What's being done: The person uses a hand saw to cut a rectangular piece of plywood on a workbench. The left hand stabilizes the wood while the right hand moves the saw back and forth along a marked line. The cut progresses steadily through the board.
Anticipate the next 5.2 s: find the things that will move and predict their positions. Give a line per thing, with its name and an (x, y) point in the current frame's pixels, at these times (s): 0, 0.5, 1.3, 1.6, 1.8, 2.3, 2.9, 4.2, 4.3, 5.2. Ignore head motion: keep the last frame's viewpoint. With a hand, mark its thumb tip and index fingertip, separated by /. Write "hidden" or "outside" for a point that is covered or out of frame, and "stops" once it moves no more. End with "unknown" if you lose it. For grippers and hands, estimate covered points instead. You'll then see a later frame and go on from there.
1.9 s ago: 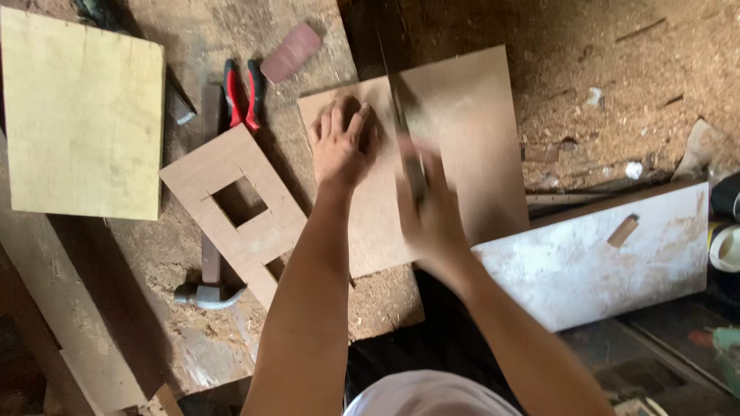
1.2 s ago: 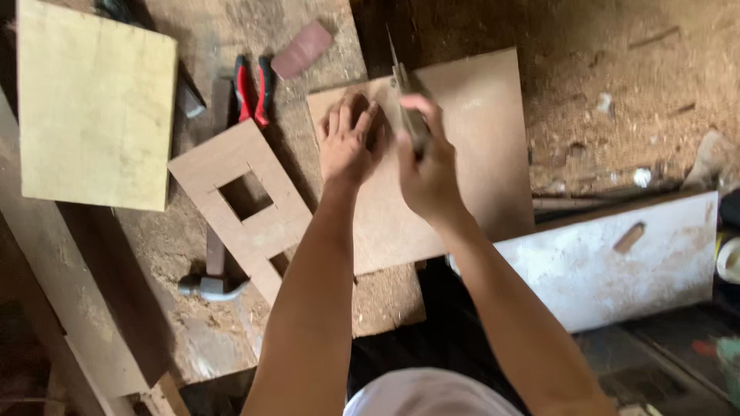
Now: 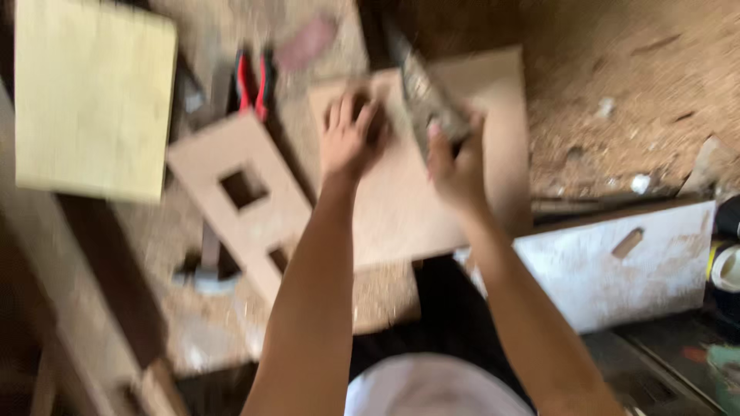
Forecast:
hand saw: (419, 87) (413, 72) (411, 81) (411, 82) (413, 86) (405, 135) (400, 139) (429, 120) stops
plain rectangular plywood board: (425, 159) (425, 159) (425, 159) (425, 159) (423, 167) (424, 192) stops
left hand: (386, 126)/(378, 97) (383, 122)/(375, 95) (382, 122)/(375, 96) (381, 126)/(371, 98) (385, 129)/(369, 102) (379, 167)/(359, 133) stops
right hand: (435, 125)/(449, 105) (424, 143)/(422, 157) (414, 153)/(411, 164) (415, 148)/(412, 165) (423, 150)/(420, 164) (409, 193)/(409, 202) (408, 227)/(404, 217) (485, 202)/(500, 199) (486, 191)/(506, 189) (474, 189)/(526, 154)

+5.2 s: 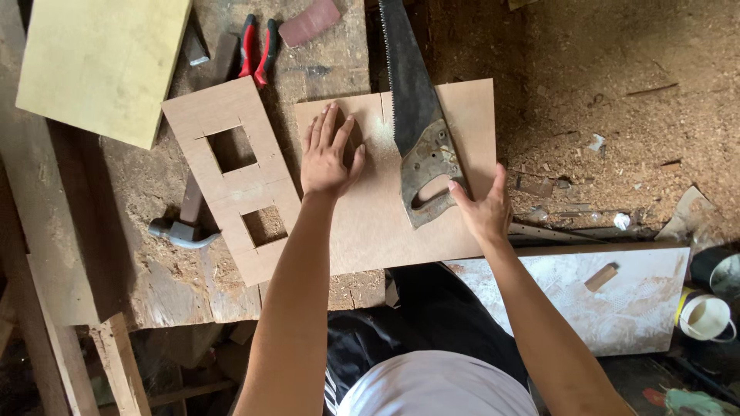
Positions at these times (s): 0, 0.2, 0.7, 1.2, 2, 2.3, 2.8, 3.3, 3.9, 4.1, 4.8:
hand saw: (417, 116) (417, 118) (409, 119) (407, 119) (422, 125) (425, 120) (419, 117) (424, 123) (430, 120) (430, 119) (419, 132)
plywood panel with two square holes: (237, 180) (237, 180) (243, 185) (220, 192) stops
left hand: (359, 148)/(348, 115) (350, 145)/(338, 121) (336, 204)/(318, 176) (337, 220)/(302, 180) (377, 173)/(350, 137) (377, 172)/(350, 133) (370, 170)/(350, 128) (362, 161)/(352, 126) (359, 157)/(350, 124) (364, 165)/(351, 125) (367, 163)/(351, 127)
right hand: (449, 185)/(502, 161) (448, 187)/(502, 164) (439, 188)/(495, 164) (437, 189)/(490, 165) (453, 186)/(507, 165) (453, 185)/(508, 166) (452, 181)/(504, 164) (460, 182)/(504, 166) (477, 183)/(499, 173) (482, 183)/(498, 177) (456, 204)/(464, 197)

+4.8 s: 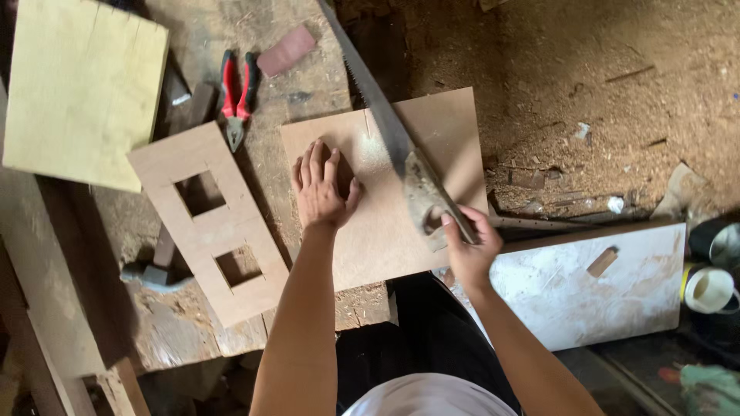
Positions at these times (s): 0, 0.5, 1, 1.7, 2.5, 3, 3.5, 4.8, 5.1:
hand saw: (401, 148) (393, 154) (385, 158) (382, 161) (388, 154) (379, 161) (371, 155) (391, 214) (369, 148)
left hand: (354, 183)/(334, 149) (354, 179)/(336, 151) (352, 174)/(335, 146) (351, 177)/(334, 147) (353, 172)/(336, 134) stops
right hand: (446, 215)/(453, 207) (413, 226)/(413, 230) (394, 225)/(395, 233) (394, 230)/(396, 237) (399, 228)/(396, 235) (391, 228)/(393, 237) (370, 193)/(371, 187) (397, 282)/(399, 284) (366, 193)/(368, 198)

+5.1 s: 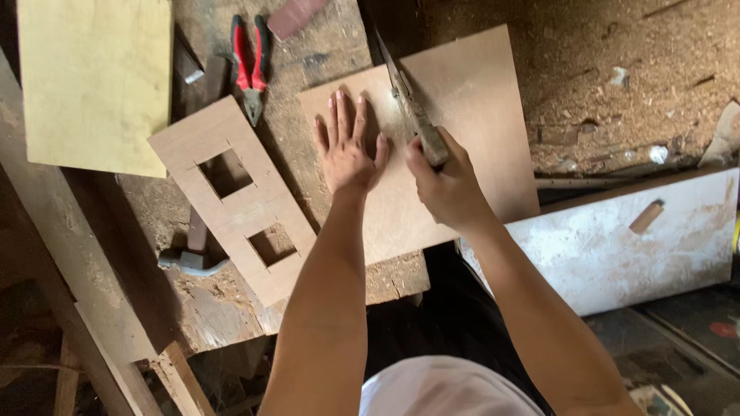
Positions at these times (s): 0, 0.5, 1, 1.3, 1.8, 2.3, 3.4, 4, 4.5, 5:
hand saw: (406, 98) (407, 102) (434, 156) (418, 98) (412, 83) (439, 172) (400, 80) (398, 76) (433, 161) (422, 171)
right hand: (406, 150)/(407, 157) (413, 148)/(424, 107) (449, 207)/(455, 168) (427, 138)/(432, 97) (416, 115)/(420, 77) (456, 247)/(459, 207) (396, 114)/(404, 73) (397, 107)/(405, 70) (444, 213)/(445, 177) (429, 219)/(440, 183)

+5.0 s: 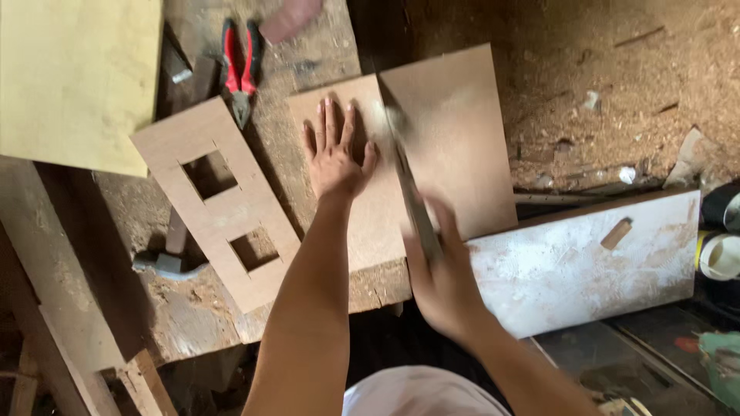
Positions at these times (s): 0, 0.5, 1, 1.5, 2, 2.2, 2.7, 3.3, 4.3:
hand saw: (406, 179) (372, 88) (409, 167) (408, 152) (382, 84) (399, 139) (381, 80) (400, 122) (384, 98)
right hand: (411, 226)/(423, 191) (370, 108)/(375, 73) (414, 214)/(418, 183) (422, 194)/(431, 157) (375, 101)/(382, 58) (400, 184)/(397, 150) (380, 106)/(386, 66) (403, 153)/(398, 121) (388, 134)/(392, 99)

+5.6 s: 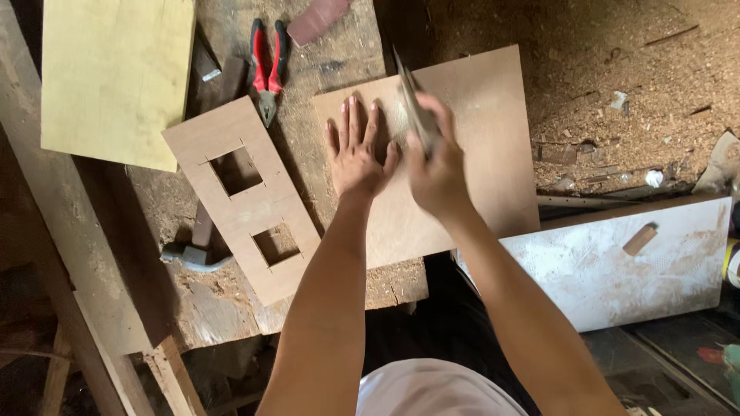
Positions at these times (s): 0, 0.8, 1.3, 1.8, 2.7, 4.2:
hand saw: (412, 98) (406, 110) (443, 170) (441, 182) (445, 193) (453, 182)
right hand: (412, 135)/(413, 102) (403, 138)/(412, 102) (453, 222)/(462, 190) (446, 241)/(450, 209) (456, 256)/(467, 216) (462, 248)/(471, 212)

